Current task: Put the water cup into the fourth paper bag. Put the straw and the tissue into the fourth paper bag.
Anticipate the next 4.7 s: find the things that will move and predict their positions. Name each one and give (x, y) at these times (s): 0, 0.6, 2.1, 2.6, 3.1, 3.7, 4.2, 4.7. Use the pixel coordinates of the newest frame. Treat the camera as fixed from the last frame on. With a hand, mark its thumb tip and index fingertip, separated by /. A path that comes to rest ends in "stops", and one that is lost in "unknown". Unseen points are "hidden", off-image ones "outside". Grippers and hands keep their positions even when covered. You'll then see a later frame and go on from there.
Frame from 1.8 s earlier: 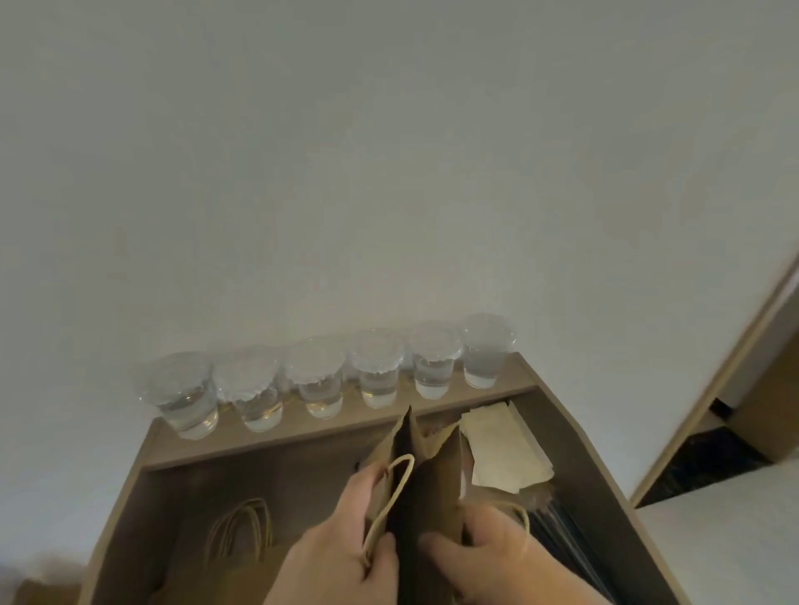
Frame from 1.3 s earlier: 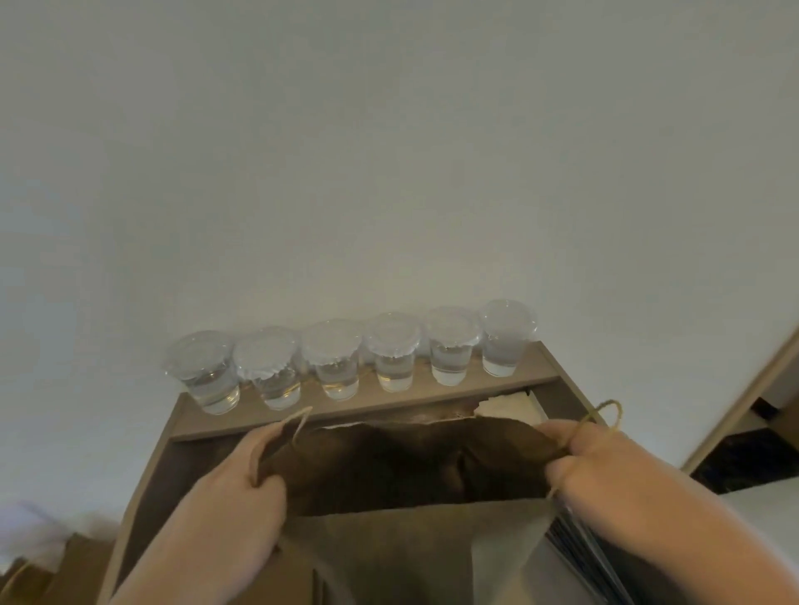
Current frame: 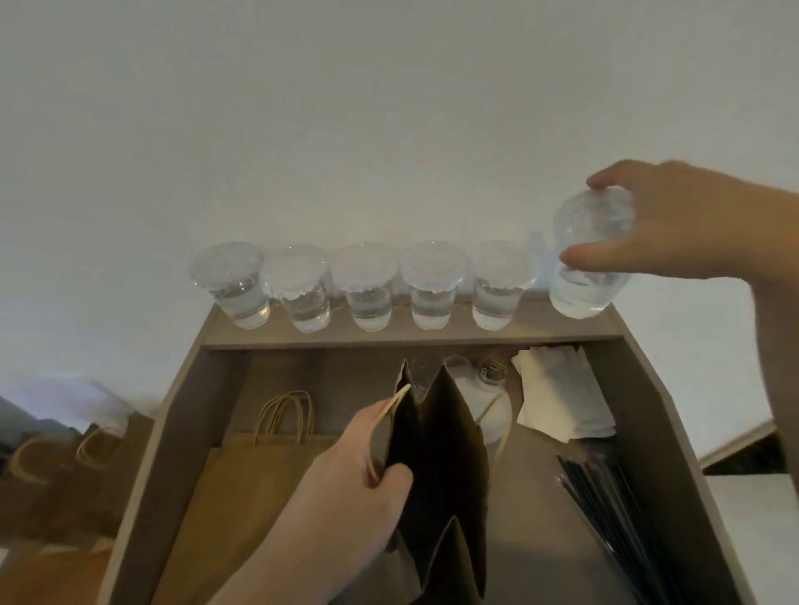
brown paper bag with handles: (431, 499) (418, 522) (447, 532) (450, 536) (424, 534) (451, 512) (451, 500) (446, 509)
lidded clear plastic water cup: (591, 253) (441, 419) (443, 509) stops
wrapped black straw: hidden hidden hidden (621, 549) (467, 542) hidden hidden hidden
white paper tissue: (562, 393) (562, 393) (562, 393) (562, 393) (562, 393) (562, 393) (556, 385) (549, 409)
left hand: (410, 462)/(413, 396) (373, 448)/(391, 404) (394, 494)/(374, 406) (402, 486)/(394, 411) (397, 487)/(385, 410) (397, 483)/(398, 409) (391, 493)/(397, 416) (389, 489)/(390, 415)
right hand: (542, 256)/(570, 183) (421, 512)/(403, 330) (597, 478)/(593, 482) (581, 494)/(591, 498) (464, 578)/(457, 567) (623, 385)/(605, 395) (535, 430)/(541, 388) (553, 389)/(547, 391)

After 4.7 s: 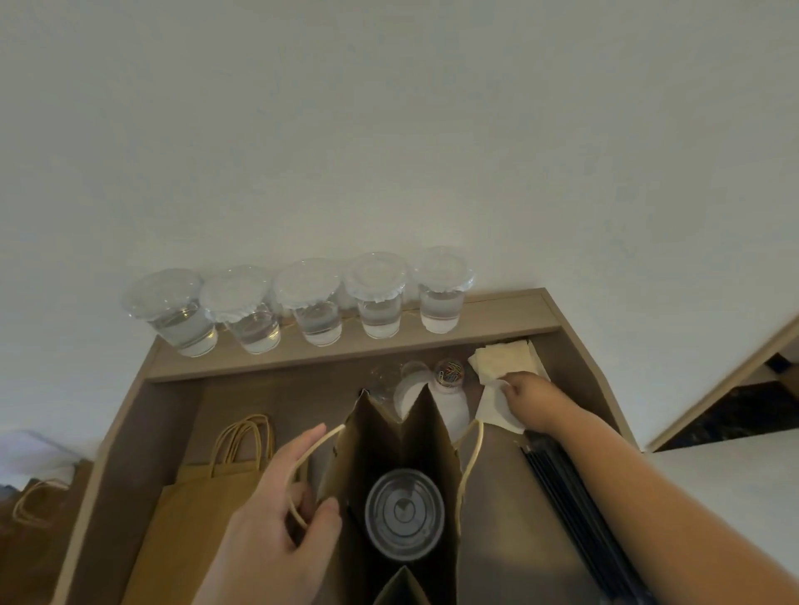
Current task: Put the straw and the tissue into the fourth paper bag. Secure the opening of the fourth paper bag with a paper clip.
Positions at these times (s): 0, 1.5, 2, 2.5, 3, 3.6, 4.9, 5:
brown paper bag with handles: (393, 511) hidden hidden (424, 529) (428, 507) (415, 510) (411, 537) (411, 538)
lidded clear plastic water cup: (404, 514) hidden hidden (379, 512) (385, 507) (389, 479) hidden hidden
white paper tissue: (502, 402) (419, 487) (423, 494) (429, 505) (431, 494) (423, 475) hidden hidden

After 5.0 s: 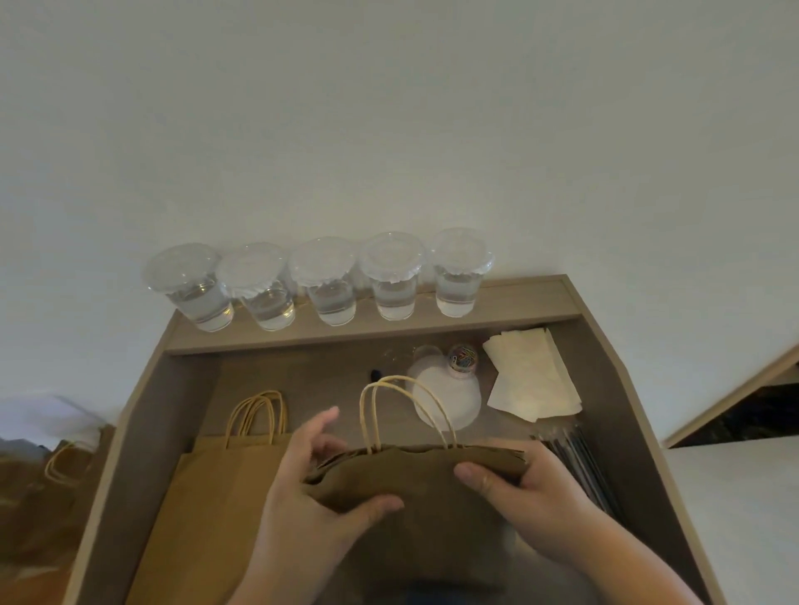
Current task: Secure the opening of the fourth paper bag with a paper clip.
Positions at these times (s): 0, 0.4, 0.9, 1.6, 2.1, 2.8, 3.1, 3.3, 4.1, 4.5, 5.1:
brown paper bag with handles: (418, 518) (418, 511) (425, 510) (430, 498) (431, 509) (427, 518) (422, 563) stops
blue paper clip: hidden hidden hidden hidden hidden (455, 382) (446, 399) (414, 390) (435, 422) (427, 434) (410, 431)
left hand: (403, 524)/(343, 412) (391, 501)/(308, 386) (386, 481)/(373, 483) (383, 469)/(374, 470) (381, 477)/(374, 475) (377, 486)/(377, 464) (391, 425)/(406, 403) (429, 415)/(432, 408) (430, 439)/(438, 439) (422, 446)/(430, 440) (401, 433)/(408, 438)
right hand: (456, 459)/(442, 455) (457, 457)/(447, 455) (466, 376)/(454, 387) (458, 356)/(458, 361) (470, 353)/(461, 353) (445, 373)/(448, 364) (452, 377)/(436, 353) (426, 387)/(420, 358) (441, 418)/(436, 418) (431, 429)/(428, 429) (419, 423)/(414, 428)

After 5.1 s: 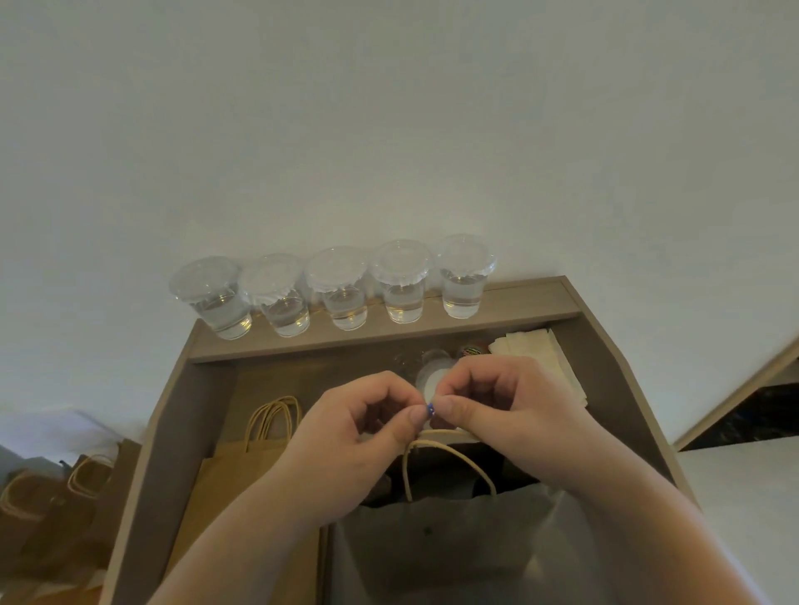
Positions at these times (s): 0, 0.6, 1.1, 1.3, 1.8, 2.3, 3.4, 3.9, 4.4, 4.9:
brown paper bag with handles: (443, 543) (443, 543) (443, 519) (443, 521) (437, 522) (432, 524) (437, 511) (475, 512) outside hidden
blue paper clip: (429, 409) (462, 404) hidden hidden hidden hidden hidden hidden outside hidden
left hand: (421, 412)/(427, 416) (395, 445)/(417, 404) (446, 455)/(452, 416) (448, 451)/(434, 450) (436, 447)/(427, 456) (442, 449)/(439, 441) (393, 450)/(399, 419) (425, 435)/(421, 408) outside unknown
right hand: (437, 401)/(432, 406) (468, 399)/(467, 408) (451, 436)/(449, 445) (446, 450)/(446, 459) (429, 452)/(438, 454) (422, 451)/(439, 448) (460, 376)/(467, 400) (535, 439)/(532, 438) unknown

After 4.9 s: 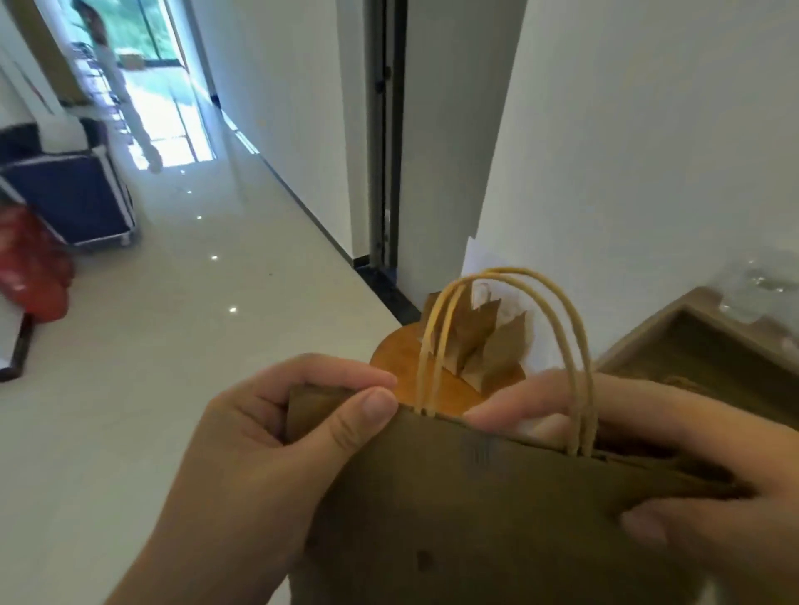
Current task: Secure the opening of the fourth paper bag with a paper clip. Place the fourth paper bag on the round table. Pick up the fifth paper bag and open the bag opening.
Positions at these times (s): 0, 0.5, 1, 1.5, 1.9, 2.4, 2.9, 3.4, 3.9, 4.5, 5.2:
brown paper bag with handles: (487, 524) (269, 403) (346, 304) (457, 328) (506, 331) (515, 344) (513, 338) (520, 348) stops
blue paper clip: (479, 449) (276, 353) hidden hidden hidden hidden hidden hidden hidden hidden hidden
brown paper bag with handles: (647, 414) (647, 414) (647, 414) (647, 414) (647, 414) (647, 414) (647, 414) (647, 414) (647, 414) (627, 431) (694, 470)
left hand: (419, 410)/(394, 383) (224, 343)/(232, 330) (350, 262)/(355, 256) (404, 234)/(412, 229) (435, 230)/(443, 229) (442, 259)/(450, 251) (451, 254)/(463, 240) (485, 304)/(503, 288) (590, 372)/(617, 368) (596, 414)/(613, 413) (659, 374)/(678, 375)

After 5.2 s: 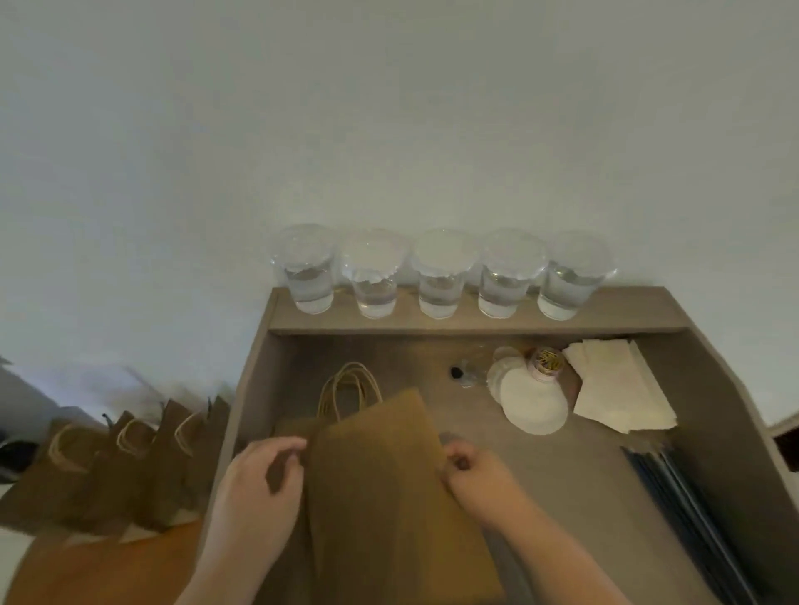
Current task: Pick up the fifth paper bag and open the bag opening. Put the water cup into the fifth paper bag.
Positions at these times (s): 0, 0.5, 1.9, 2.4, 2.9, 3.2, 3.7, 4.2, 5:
brown paper bag with handles: (393, 511) (542, 460) (583, 444) (573, 444) (532, 437) (529, 450) (531, 460) (546, 480) (566, 506)
lidded clear plastic water cup: (572, 277) (572, 277) (572, 277) (572, 277) (567, 275) (562, 274) (602, 244) (577, 366) (530, 441)
left hand: (296, 456)/(309, 445) (436, 407)/(429, 412) (464, 412)/(467, 339) (469, 438)/(509, 395) (492, 411)/(488, 373) (493, 423)/(489, 392) (500, 414)/(487, 379) (488, 425)/(498, 419) (509, 438)/(523, 437)
right hand: (442, 470)/(436, 473) (575, 378)/(562, 389) (694, 440)/(652, 416) (632, 435)/(610, 425) (561, 252)/(598, 210) (559, 261)/(588, 223) (615, 263)/(620, 188) (630, 427)/(587, 279) (576, 495)/(562, 414)

